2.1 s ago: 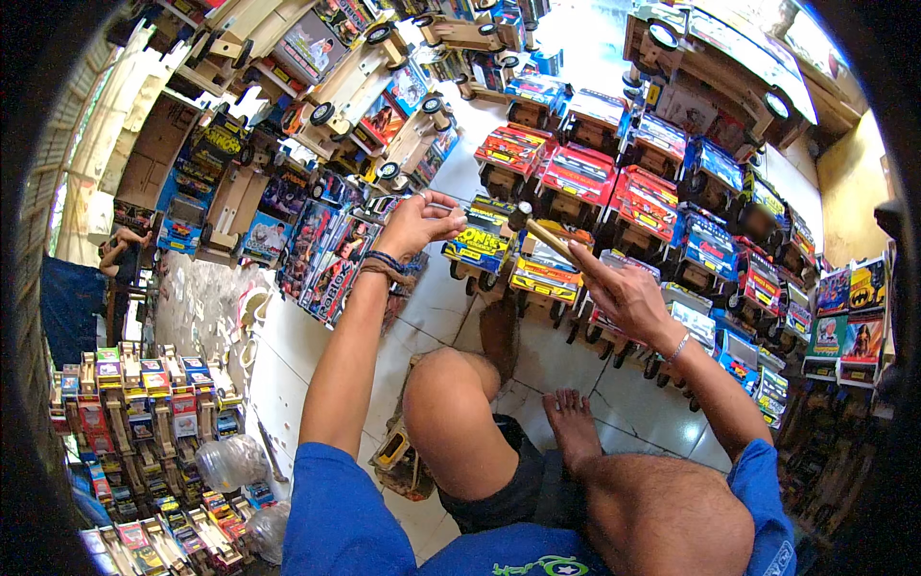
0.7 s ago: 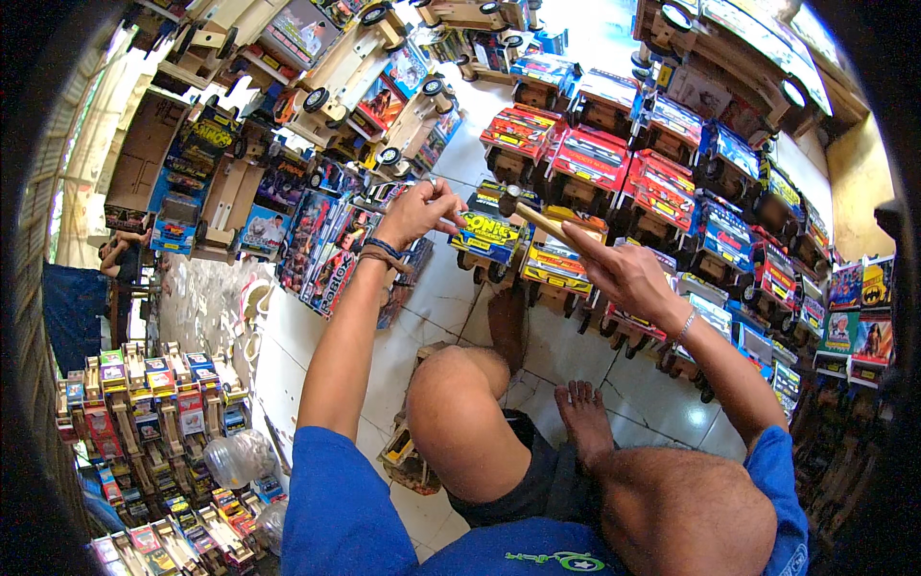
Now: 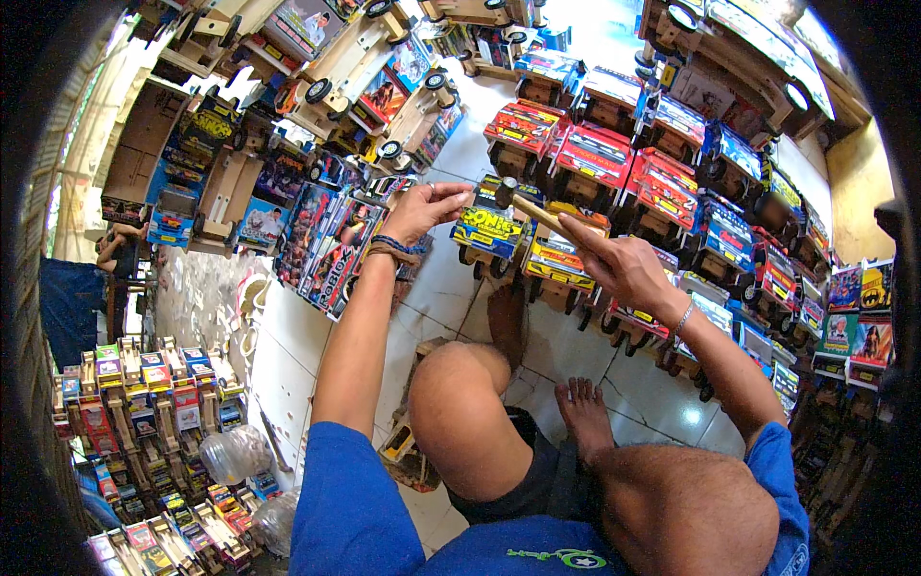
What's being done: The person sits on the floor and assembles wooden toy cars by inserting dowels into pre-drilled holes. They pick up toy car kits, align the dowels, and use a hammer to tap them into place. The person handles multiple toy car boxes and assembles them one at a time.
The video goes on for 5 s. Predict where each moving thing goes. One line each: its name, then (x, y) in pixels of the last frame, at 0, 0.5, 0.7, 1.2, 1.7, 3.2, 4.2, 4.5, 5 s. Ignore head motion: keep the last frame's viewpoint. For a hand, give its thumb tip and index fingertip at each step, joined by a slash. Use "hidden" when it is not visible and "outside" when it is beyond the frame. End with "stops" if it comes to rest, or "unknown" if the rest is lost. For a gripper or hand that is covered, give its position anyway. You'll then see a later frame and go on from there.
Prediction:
wooden-handled hammer: (540, 215) (524, 212) (516, 209) (510, 213) (504, 198) (415, 330) (430, 318) (428, 316) (426, 309)
left hand: (462, 197)/(468, 190) (466, 195)/(470, 188) (464, 195)/(468, 188) (462, 199)/(469, 190) (465, 198)/(471, 191) (454, 377)/(455, 370) (457, 380)/(461, 373) (450, 380)/(457, 373) (434, 379)/(446, 358)
right hand: (584, 259)/(568, 215) (572, 247)/(547, 207) (564, 243)/(537, 205) (556, 241)/(528, 207) (551, 236)/(529, 200) (534, 362)/(463, 325) (533, 356)/(474, 315) (529, 358)/(474, 315) (518, 359)/(469, 304)

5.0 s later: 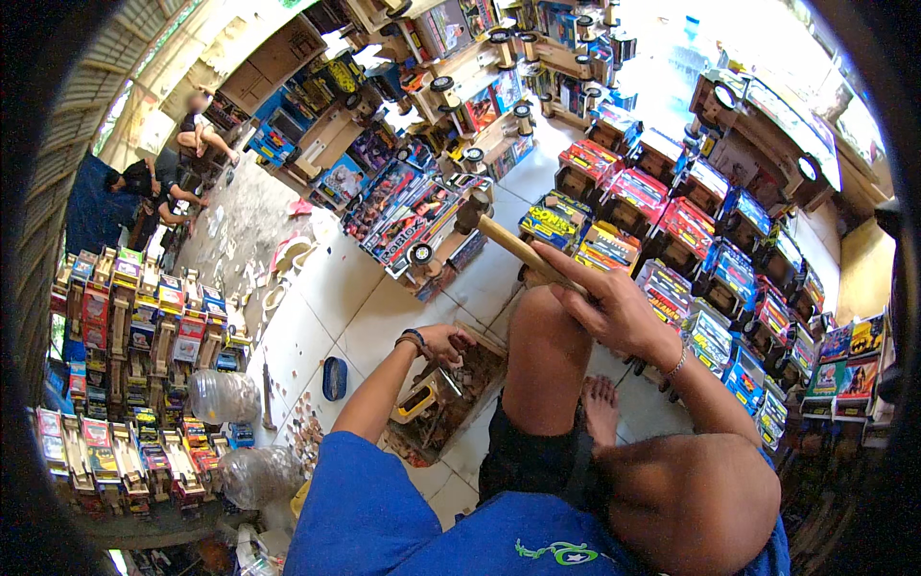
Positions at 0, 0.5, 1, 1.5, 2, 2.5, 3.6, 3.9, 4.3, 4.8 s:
wooden-handled hammer: (511, 243) (510, 211) (533, 141) (628, 117) (635, 155) (628, 169) (615, 166) (605, 156) (598, 152) (597, 147)
small wooden tab with nail: hidden hidden hidden (598, 132) (573, 151) stops
left hand: (457, 361)/(472, 346) (458, 275)/(471, 260) (532, 206)/(555, 197) (581, 158)/(589, 154) (568, 151)/(571, 153) stops
right hand: (569, 299)/(543, 246) (525, 301)/(544, 239) (551, 218)/(573, 210) (608, 137)/(593, 161) (629, 179)/(627, 191) (628, 198)/(631, 208) (627, 195)/(630, 177) (626, 194)/(619, 157) (622, 193)/(613, 153) (619, 190)/(610, 149)

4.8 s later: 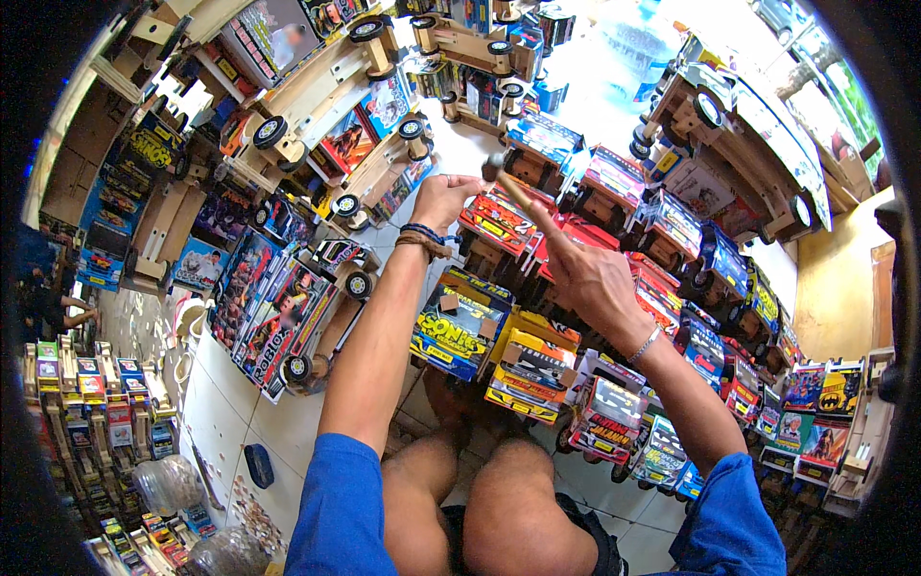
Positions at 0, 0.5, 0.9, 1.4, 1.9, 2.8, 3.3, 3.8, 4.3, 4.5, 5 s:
wooden-handled hammer: (520, 197) (524, 191) (519, 217) (521, 203) (585, 229) (618, 278) (604, 277) (598, 265) stops
left hand: (484, 184)/(482, 184) (485, 182)/(484, 185) (484, 182)/(483, 184) (483, 182)/(481, 184) (481, 175)/(484, 154) (558, 224)/(554, 219) stops
right hand: (552, 262)/(541, 203) (557, 257)/(546, 200) (551, 264)/(538, 212) (551, 257)/(541, 205) (604, 289)/(608, 236) (627, 338)/(640, 290) (621, 336)/(629, 289) (619, 325)/(620, 277) stops

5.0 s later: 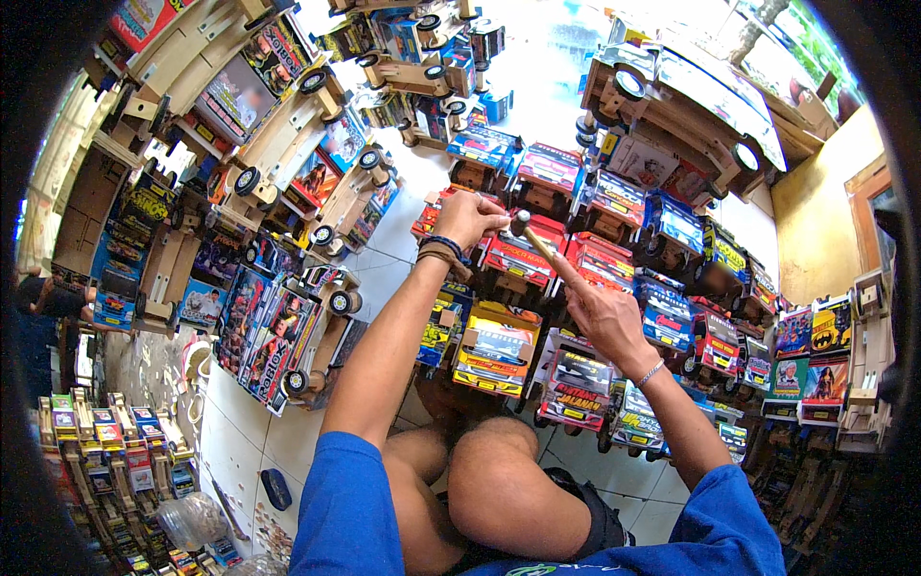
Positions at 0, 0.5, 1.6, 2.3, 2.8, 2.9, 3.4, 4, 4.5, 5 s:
wooden-handled hammer: (540, 246) (540, 237) (537, 249) (484, 235) (284, 568) (313, 571) (331, 543) (329, 536) stops
left hand: (505, 221)/(500, 214) (505, 223)/(500, 218) (505, 221)/(502, 215) (496, 222)/(478, 211) (314, 487)/(314, 474) (324, 530)/(322, 521) (380, 500)/(374, 493) (385, 487)/(379, 479) (375, 508)/(369, 496) (387, 502)/(375, 490)
right hand: (573, 297)/(563, 252) (571, 294)/(562, 247) (574, 295)/(558, 254) (519, 294)/(516, 230) (339, 544)/(289, 545) (359, 548)/(314, 549) (367, 522)/(328, 526) (368, 522)/(327, 524) (367, 521)/(329, 520) (369, 522)/(329, 516)

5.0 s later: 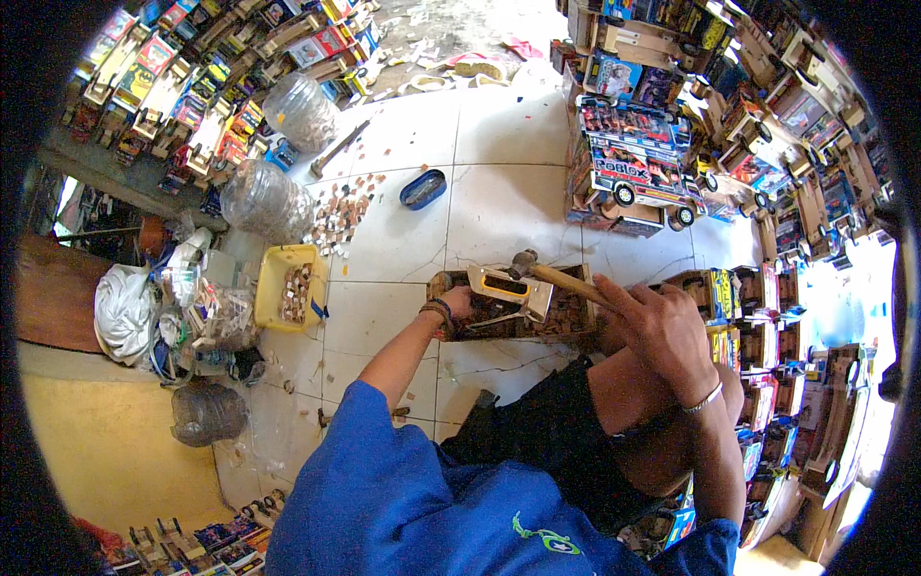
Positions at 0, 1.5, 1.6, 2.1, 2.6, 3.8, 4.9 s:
wooden-handled hammer: (567, 282) (770, 236) (783, 262) (812, 364) (796, 348) (774, 376) (777, 321)
small wooden tab with nail: hidden (676, 238) (717, 259) (788, 337) (785, 326) (764, 306) hidden
left hand: (477, 309)/(479, 292) (656, 228)/(658, 216) (707, 251)/(706, 240) (781, 319)/(779, 321) (792, 320)/(788, 320) (767, 308)/(763, 300) (761, 302)/(760, 300)
right hand: (618, 318)/(607, 278) (727, 289)/(722, 273) (736, 312)/(736, 294) (784, 360)/(777, 354) (777, 346)/(774, 340) (755, 381)/(757, 376) (758, 355)/(780, 341)

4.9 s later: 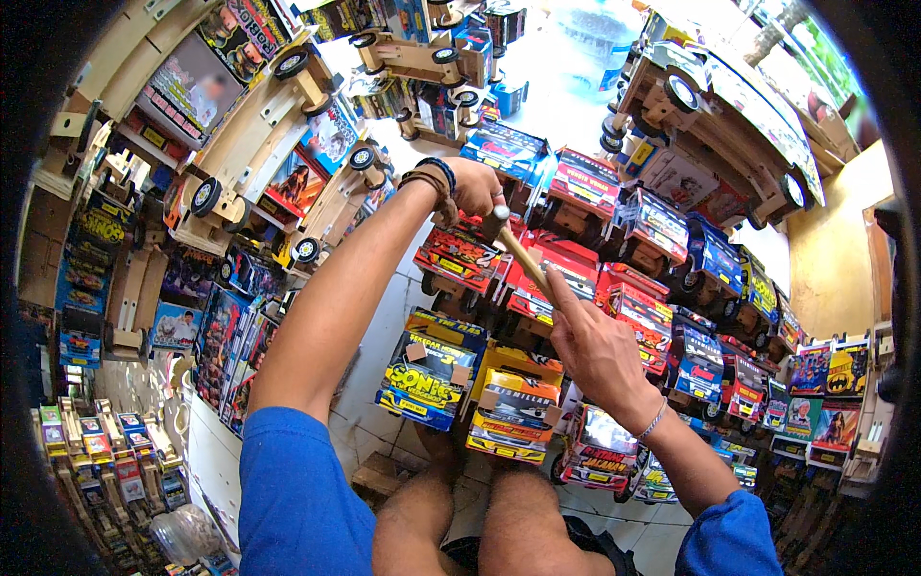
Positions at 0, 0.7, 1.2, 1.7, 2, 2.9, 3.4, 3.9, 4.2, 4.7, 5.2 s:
wooden-handled hammer: (524, 259) (516, 260) (516, 263) (514, 256) (517, 252) (678, 179) (736, 245) (714, 231) (694, 234) (686, 289) (671, 323)
small wooden tab with nail: hidden hidden hidden hidden hidden (624, 218) (647, 304) (641, 298) (638, 276) (598, 273) (590, 287)
left hand: (495, 234)/(495, 224) (499, 237)/(497, 229) (499, 236)/(501, 231) (503, 238)/(503, 231) (504, 241)/(500, 231) (609, 202)/(560, 154) (645, 288)/(599, 247) (635, 308)/(631, 277) (632, 281)/(632, 239) (598, 273)/(589, 263) (599, 287)/(593, 278)
right hand: (557, 325)/(558, 270) (555, 331)/(547, 274) (555, 325)/(549, 271) (549, 320)/(546, 262) (548, 324)/(544, 270) (625, 327)/(653, 246) (668, 330)/(657, 307) (660, 303)/(649, 295) (637, 291)/(628, 299) (651, 350)/(654, 323) (644, 388)/(652, 357)

